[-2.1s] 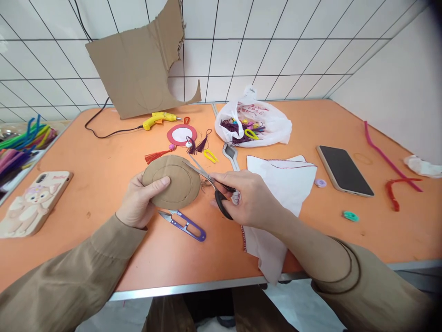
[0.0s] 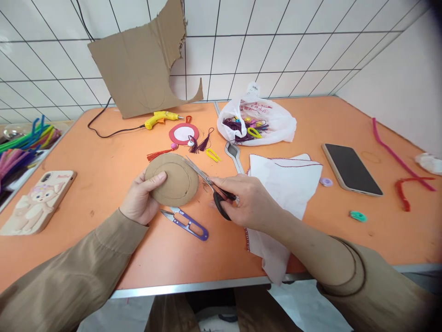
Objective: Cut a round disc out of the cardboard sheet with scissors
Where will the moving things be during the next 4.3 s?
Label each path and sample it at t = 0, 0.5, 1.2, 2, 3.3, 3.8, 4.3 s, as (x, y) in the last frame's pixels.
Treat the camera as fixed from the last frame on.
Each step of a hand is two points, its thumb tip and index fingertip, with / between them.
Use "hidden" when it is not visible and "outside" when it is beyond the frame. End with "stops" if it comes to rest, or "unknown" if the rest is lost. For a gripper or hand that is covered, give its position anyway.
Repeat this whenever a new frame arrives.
round brown cardboard disc: (172, 180) (171, 180) (175, 179) (178, 179) (183, 185) (171, 172) (188, 192)
black-handled scissors: (211, 184) (212, 185) (215, 175) (223, 167) (215, 191) (214, 177) (219, 216)
left hand: (169, 170)/(169, 162) (169, 171)/(169, 162) (172, 172)/(170, 158) (175, 174)/(179, 169) (171, 178)/(186, 174) (175, 176)/(175, 164) (181, 193)/(192, 178)
right hand: (214, 198)/(225, 204) (217, 198)/(226, 206) (207, 193)/(198, 175) (215, 179)/(211, 168) (212, 193)/(209, 191) (220, 186)/(208, 184) (200, 210)/(202, 192)

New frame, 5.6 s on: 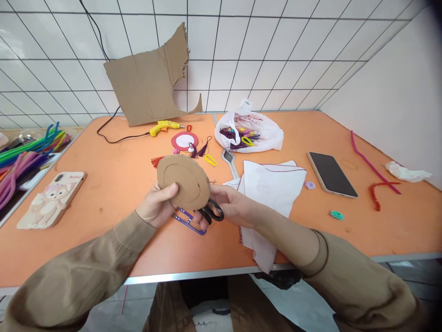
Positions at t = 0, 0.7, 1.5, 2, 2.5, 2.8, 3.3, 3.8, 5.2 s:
round brown cardboard disc: (184, 182) (169, 169) (184, 179) (192, 177) (196, 171) (192, 172) (196, 173) (200, 182) (198, 183)
black-handled scissors: (207, 204) (207, 177) (211, 184) (218, 192) (223, 187) (218, 188) (226, 178) (230, 176) (223, 170)
left hand: (182, 182)/(192, 184) (170, 168)/(169, 159) (178, 174)/(186, 168) (186, 173)/(192, 168) (191, 166)/(197, 164) (187, 166)/(189, 162) (193, 169)/(196, 166) (200, 176)/(201, 171) (196, 178)/(201, 171)
right hand: (214, 210)/(191, 198) (218, 187)/(201, 178) (218, 187)/(203, 181) (220, 186)/(213, 192) (232, 175)/(223, 187) (227, 178)/(218, 188) (228, 172)/(213, 186) (224, 169)/(227, 184) (236, 156)/(213, 157)

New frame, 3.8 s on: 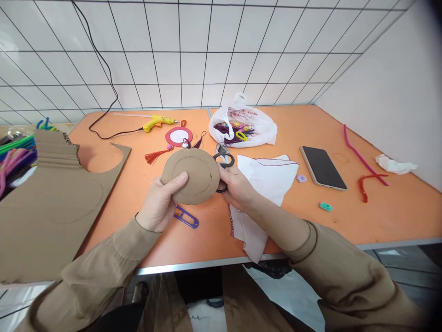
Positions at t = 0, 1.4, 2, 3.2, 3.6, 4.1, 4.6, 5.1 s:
round brown cardboard disc: (191, 176) (189, 177) (192, 183) (176, 172) (187, 181) (191, 167) (189, 165) (168, 152)
black-handled scissors: (220, 170) (214, 165) (222, 189) (209, 167) (219, 160) (223, 152) (220, 157) (225, 156)
left hand: (190, 171)/(192, 166) (187, 173)/(192, 166) (191, 176)/(197, 175) (173, 166)/(177, 159) (189, 175)/(192, 170) (188, 173)/(194, 171) (200, 185)/(197, 182) (179, 169)/(177, 167)
right hand: (213, 162)/(218, 178) (227, 150)/(204, 151) (206, 184)/(200, 175) (219, 167)/(209, 175) (210, 175)/(210, 162) (211, 167)/(215, 155) (208, 169)/(212, 160) (234, 156)/(217, 163)

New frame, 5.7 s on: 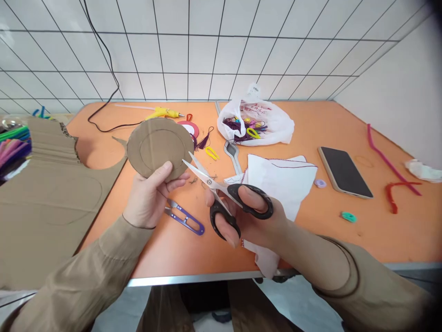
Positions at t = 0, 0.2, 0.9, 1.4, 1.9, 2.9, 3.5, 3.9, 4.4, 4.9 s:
round brown cardboard disc: (160, 148) (159, 148) (158, 147) (159, 147) (160, 148) (165, 154) stops
black-handled scissors: (221, 191) (216, 193) (213, 193) (213, 192) (214, 192) (212, 196) stops
left hand: (178, 160)/(176, 158) (174, 159)/(175, 159) (174, 160)/(170, 159) (174, 161)/(173, 159) (177, 161)/(173, 157) (179, 163)/(175, 145) stops
right hand: (239, 187)/(213, 207) (231, 189)/(205, 209) (226, 191)/(209, 209) (226, 189)/(206, 207) (226, 189)/(209, 206) (213, 212)/(204, 205) (206, 212)/(203, 205) (211, 208)/(201, 205) (209, 206)/(203, 206) (212, 210)/(203, 206)

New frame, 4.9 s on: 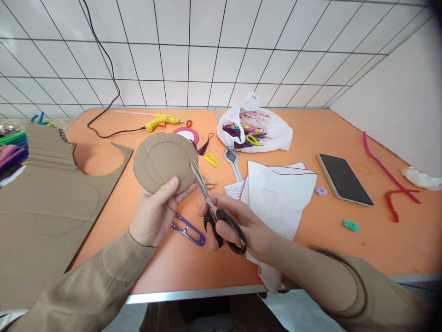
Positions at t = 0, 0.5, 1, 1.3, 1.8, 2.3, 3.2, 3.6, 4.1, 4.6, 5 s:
right hand: (215, 224)/(204, 217) (212, 223)/(206, 218) (213, 221)/(204, 216) (209, 221)/(205, 214) (202, 227)/(204, 215) (206, 227)/(204, 216) (208, 226)/(205, 216) (210, 226)/(205, 218) (216, 227)/(205, 219) stops

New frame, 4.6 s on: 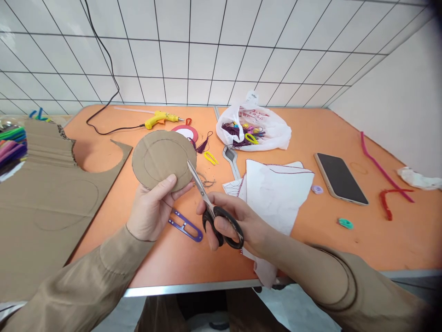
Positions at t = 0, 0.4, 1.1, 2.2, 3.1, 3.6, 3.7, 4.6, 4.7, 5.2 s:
round brown cardboard disc: (164, 161) (164, 162) (164, 162) (163, 161) (164, 161) (164, 162) (164, 161) (164, 162) (163, 161) (173, 167)
left hand: (179, 172)/(172, 152) (180, 172)/(175, 153) (180, 173)/(174, 154) (178, 172)/(172, 153) (180, 173)/(175, 162) (180, 173)/(177, 162) (180, 174)/(177, 163) (178, 173)/(174, 155) (177, 172)/(173, 154) (183, 174)/(182, 162)

